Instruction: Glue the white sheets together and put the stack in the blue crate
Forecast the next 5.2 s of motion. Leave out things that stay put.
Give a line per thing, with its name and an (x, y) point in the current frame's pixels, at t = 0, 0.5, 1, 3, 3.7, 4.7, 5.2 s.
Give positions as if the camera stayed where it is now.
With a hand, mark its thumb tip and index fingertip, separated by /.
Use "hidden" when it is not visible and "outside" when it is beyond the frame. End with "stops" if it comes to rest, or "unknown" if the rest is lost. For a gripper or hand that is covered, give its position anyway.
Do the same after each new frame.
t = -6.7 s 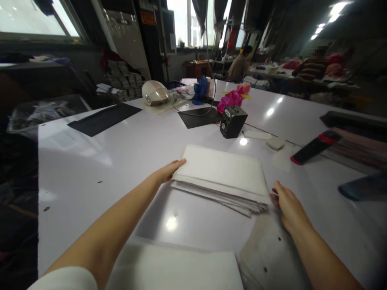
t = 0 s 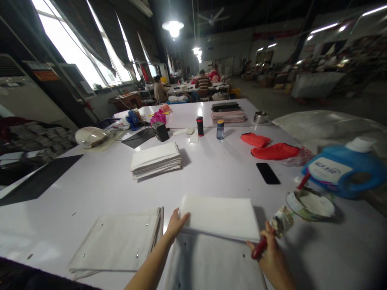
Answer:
red-handled glue brush: (273, 230) (282, 203) (197, 195) (298, 249) (276, 260) (269, 259) hidden
stack of plain white sheets: (219, 217) (223, 210) stops
plain white sheet: hidden hidden (221, 204) (218, 264) (212, 269) stops
left hand: (187, 212)/(180, 208) (188, 209)/(187, 207) (185, 214)/(186, 212) (166, 234)/(168, 226) (177, 243)/(175, 235) (179, 251)/(186, 243) (174, 260)/(173, 240)
right hand: (248, 243)/(260, 232) (266, 214)/(271, 204) (196, 192)/(199, 194) (271, 265)/(284, 254) (250, 262)/(261, 259) (250, 269)/(253, 265) unknown

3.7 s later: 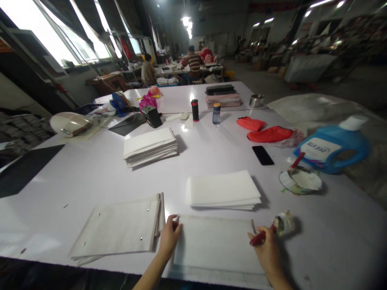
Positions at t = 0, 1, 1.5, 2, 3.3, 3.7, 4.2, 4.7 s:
studded fabric panel: hidden hidden hidden (121, 228) (207, 249) (212, 248) (201, 233) (218, 250)
left hand: (180, 224)/(177, 217) (182, 231)/(189, 223) (178, 239)/(175, 222) (130, 241)/(131, 241) outside/(233, 250) (230, 277)/(239, 259) (202, 255)/(214, 239) outside/(239, 253)
right hand: (250, 233)/(259, 230) (249, 239)/(252, 235) unknown

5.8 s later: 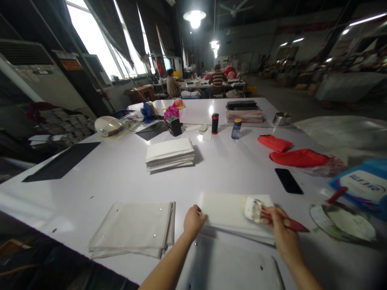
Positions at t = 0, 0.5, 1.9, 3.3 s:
red-handled glue brush: hidden (248, 200) hidden outside
plain white sheet: (236, 213) (236, 213) (235, 216) (233, 288)
left hand: (203, 216)/(200, 211) (200, 215)/(200, 215) (192, 214)/(198, 211) (186, 257)/(186, 248)

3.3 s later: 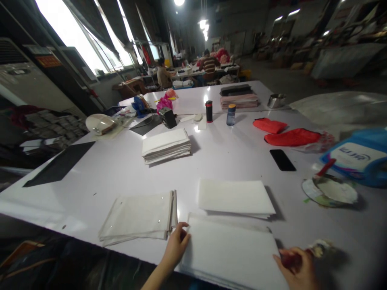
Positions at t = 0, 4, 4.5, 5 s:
red-handled glue brush: (305, 254) (282, 241) (284, 241) (287, 240)
plain white sheet: (231, 254) (226, 244) hidden hidden
studded fabric panel: hidden (148, 204) (219, 247) (220, 250)
left hand: (188, 235)/(188, 227) (136, 210)/(139, 213) (228, 268)/(228, 244) (210, 243)/(208, 226)
right hand: (276, 255)/(290, 251) (256, 245)/(264, 241) unknown

